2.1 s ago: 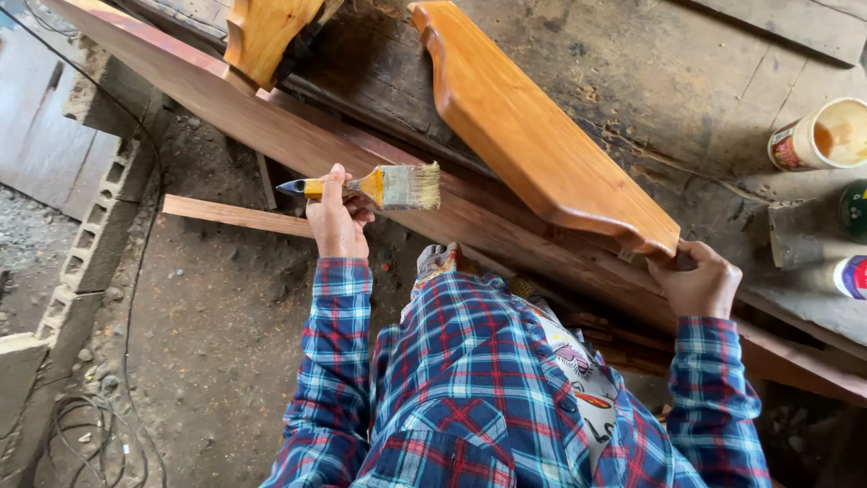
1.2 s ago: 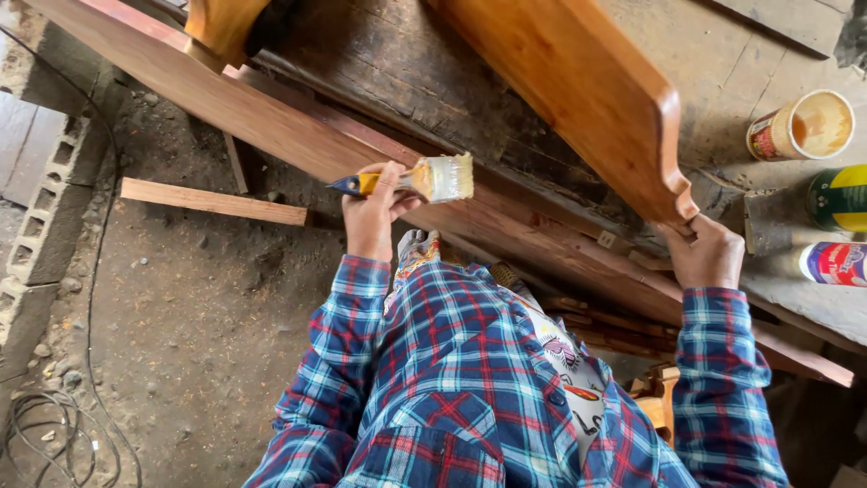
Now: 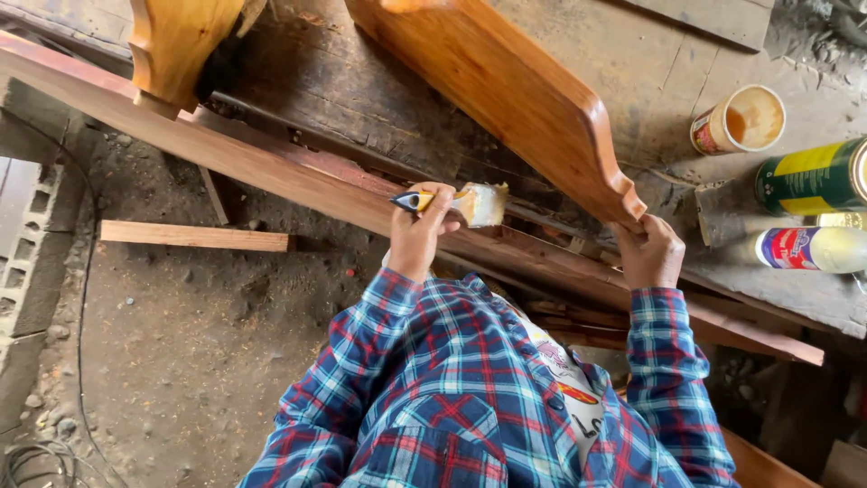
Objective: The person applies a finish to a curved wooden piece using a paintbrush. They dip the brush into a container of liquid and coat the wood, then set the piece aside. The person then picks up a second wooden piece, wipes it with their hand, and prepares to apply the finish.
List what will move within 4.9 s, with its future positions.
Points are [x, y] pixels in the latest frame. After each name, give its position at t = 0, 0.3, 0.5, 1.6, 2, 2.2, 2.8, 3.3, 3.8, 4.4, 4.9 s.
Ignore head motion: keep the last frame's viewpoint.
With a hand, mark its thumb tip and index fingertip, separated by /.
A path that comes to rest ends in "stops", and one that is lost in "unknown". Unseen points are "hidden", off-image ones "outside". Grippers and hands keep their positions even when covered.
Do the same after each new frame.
paintbrush with yellow and blue handle: [455, 203] [482, 215] [532, 209] [649, 167] [710, 160] [679, 143] [692, 145] [718, 197] [703, 101] outside [533, 7]
curved varnished wooden piece: [508, 95] [509, 103] [509, 99] [489, 85] [489, 93] [491, 91] [503, 95] [503, 101] [545, 131] [516, 112] [528, 123]
left hand: [452, 190]/[451, 192] [483, 201]/[484, 201] [548, 216]/[545, 204] [670, 167]/[660, 161] [729, 165]/[717, 161] [702, 140]/[691, 147] [722, 136]/[703, 145] [742, 203]/[724, 195] [741, 91]/[706, 106] outside outside/[537, 11]

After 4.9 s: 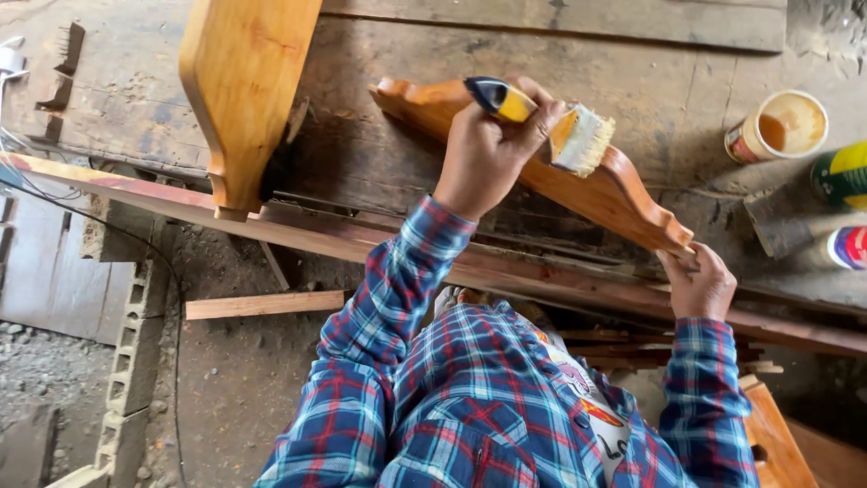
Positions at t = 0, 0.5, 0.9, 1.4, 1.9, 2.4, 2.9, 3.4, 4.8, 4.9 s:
paintbrush with yellow and blue handle: [545, 122] [304, 67] [376, 53] [357, 47] [333, 35] [357, 48] [368, 56] [363, 44] [390, 153] [422, 171]
left hand: [556, 109]/[549, 123] [302, 49]/[313, 59] [389, 51]/[381, 51] [365, 35]/[358, 56] [347, 25]/[335, 46] [355, 33]/[353, 26] [371, 42]/[358, 33] [319, 16]/[337, 28] [398, 150]/[389, 148] [432, 167]/[427, 164]
right hand: [661, 251]/[684, 248] [672, 255]/[689, 247] [681, 259]/[693, 249] [681, 256]/[689, 249] [687, 259]/[697, 255] [685, 258]/[692, 253] [686, 259]/[693, 253] [686, 262]/[693, 254] stops

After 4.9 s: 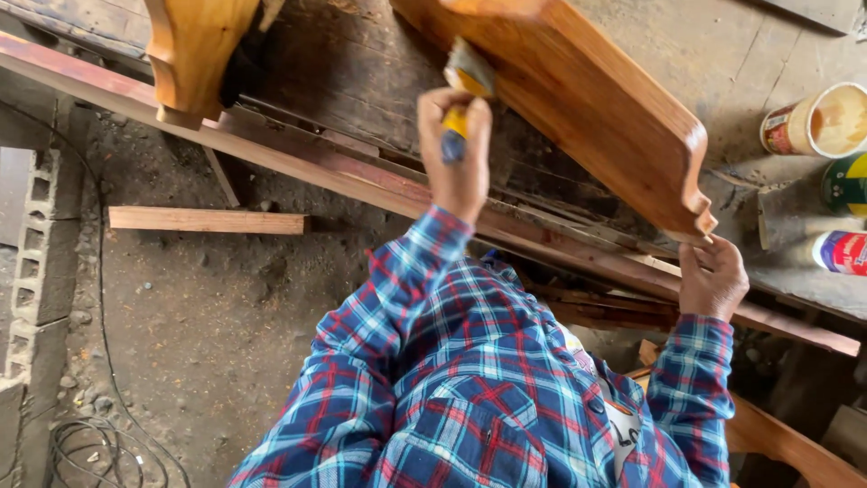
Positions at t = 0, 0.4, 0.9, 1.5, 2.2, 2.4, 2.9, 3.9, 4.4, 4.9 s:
paintbrush with yellow and blue handle: [461, 106] [634, 253] [550, 156] [663, 202] [689, 211] [702, 240] [421, 116] hidden hidden hidden
curved varnished wooden piece: [572, 106] [570, 101] [572, 101] [544, 102] [544, 94] [543, 93] [553, 100] [585, 85] [603, 104] [590, 99]
left hand: [475, 103]/[467, 97] [633, 287]/[642, 283] [548, 203]/[564, 190] [654, 237]/[662, 223] [688, 241]/[700, 228] [703, 260]/[712, 251] [439, 48]/[442, 84] unknown

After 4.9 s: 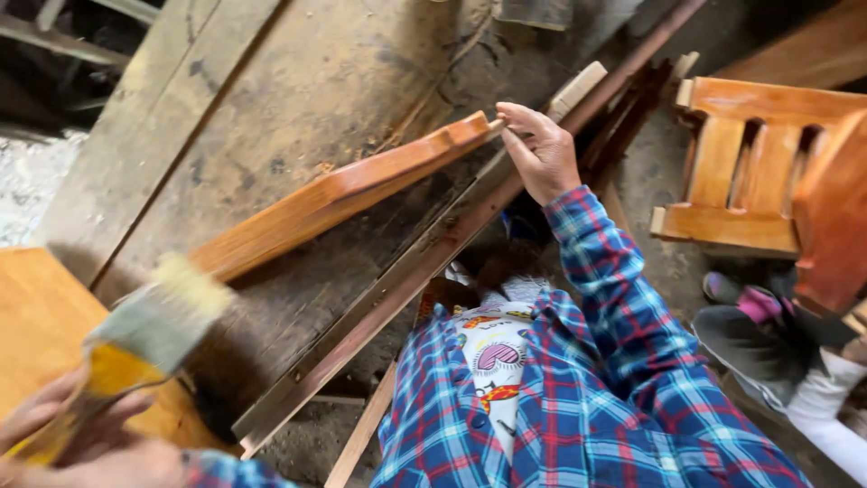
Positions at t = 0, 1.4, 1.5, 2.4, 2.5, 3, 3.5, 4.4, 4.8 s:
paintbrush with yellow and blue handle: hidden [444, 121] [447, 116] [427, 157] [448, 154] [289, 247] [197, 315] [229, 267] [78, 346]
curved varnished wooden piece: [318, 203] [334, 200] [314, 209] [345, 193] [345, 199] [356, 191] [343, 195] [361, 190] [357, 193]

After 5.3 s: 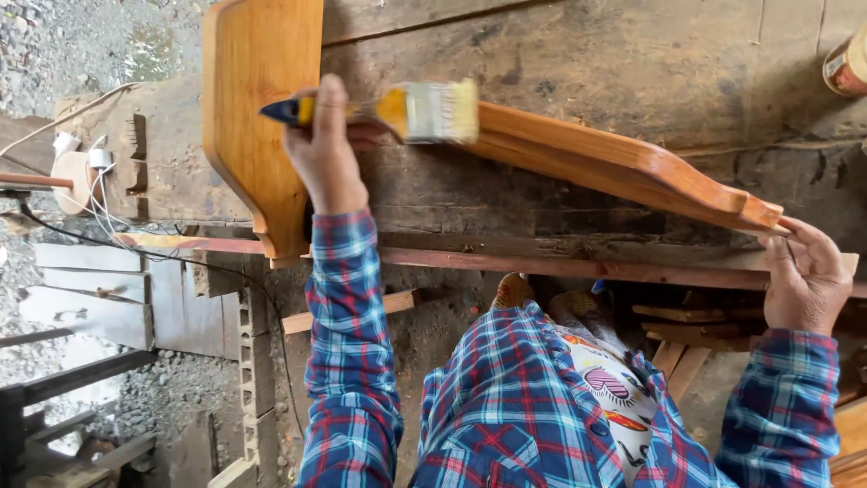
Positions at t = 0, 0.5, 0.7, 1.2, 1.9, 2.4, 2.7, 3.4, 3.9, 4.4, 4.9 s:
paintbrush with yellow and blue handle: [377, 111] [346, 112] [323, 113] [318, 99] [319, 93] [331, 80] [336, 107] [358, 123] [361, 111] [349, 161] [353, 220]
curved varnished wooden piece: [583, 156] [598, 153] [602, 151] [610, 156] [607, 152] [608, 154] [610, 152] [568, 148] [542, 136] [535, 156] [540, 172]
left hand: [334, 86]/[337, 95] [308, 88]/[315, 100] [294, 88]/[299, 100] [301, 71]/[304, 92] [305, 72]/[312, 97] [293, 67]/[295, 59] [310, 82]/[316, 97] [365, 129]/[369, 109] [377, 117]/[376, 117] [370, 161]/[366, 149] [372, 202]/[371, 203]
right hand: [771, 234]/[783, 221] [778, 232]/[791, 217] [778, 232]/[790, 216] [769, 233]/[782, 215] [776, 236]/[784, 216] [776, 234]/[787, 214] [780, 233]/[791, 217] [770, 229]/[780, 219] [768, 227]/[783, 213] [780, 211]/[790, 197] [779, 186]/[791, 170]

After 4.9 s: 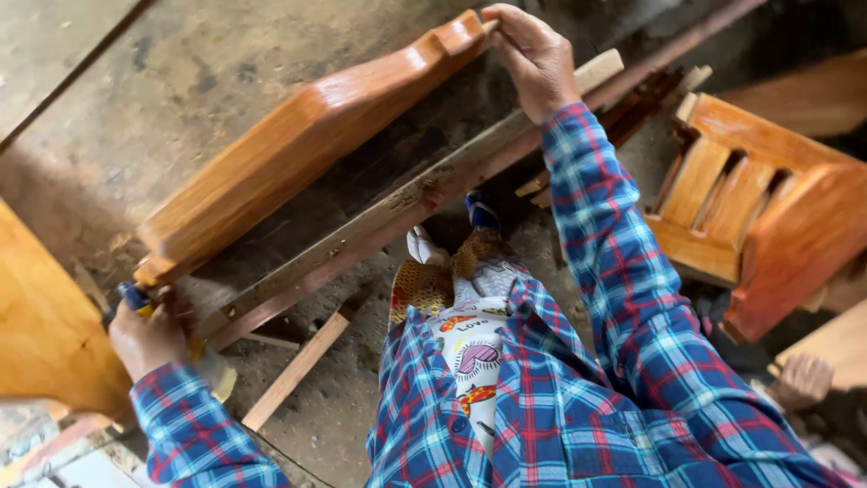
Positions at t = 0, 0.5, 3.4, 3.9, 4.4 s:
paintbrush with yellow and blue handle: [160, 323] [194, 339] [167, 352] [158, 350] [180, 354]
curved varnished wooden piece: [305, 152] [310, 149] [380, 82] stops
left hand: [167, 291]/[168, 292] [198, 311]/[200, 316] [170, 345]/[164, 352] [168, 344]/[153, 360] [181, 346]/[183, 350]
right hand: [488, 38]/[485, 17] outside unknown

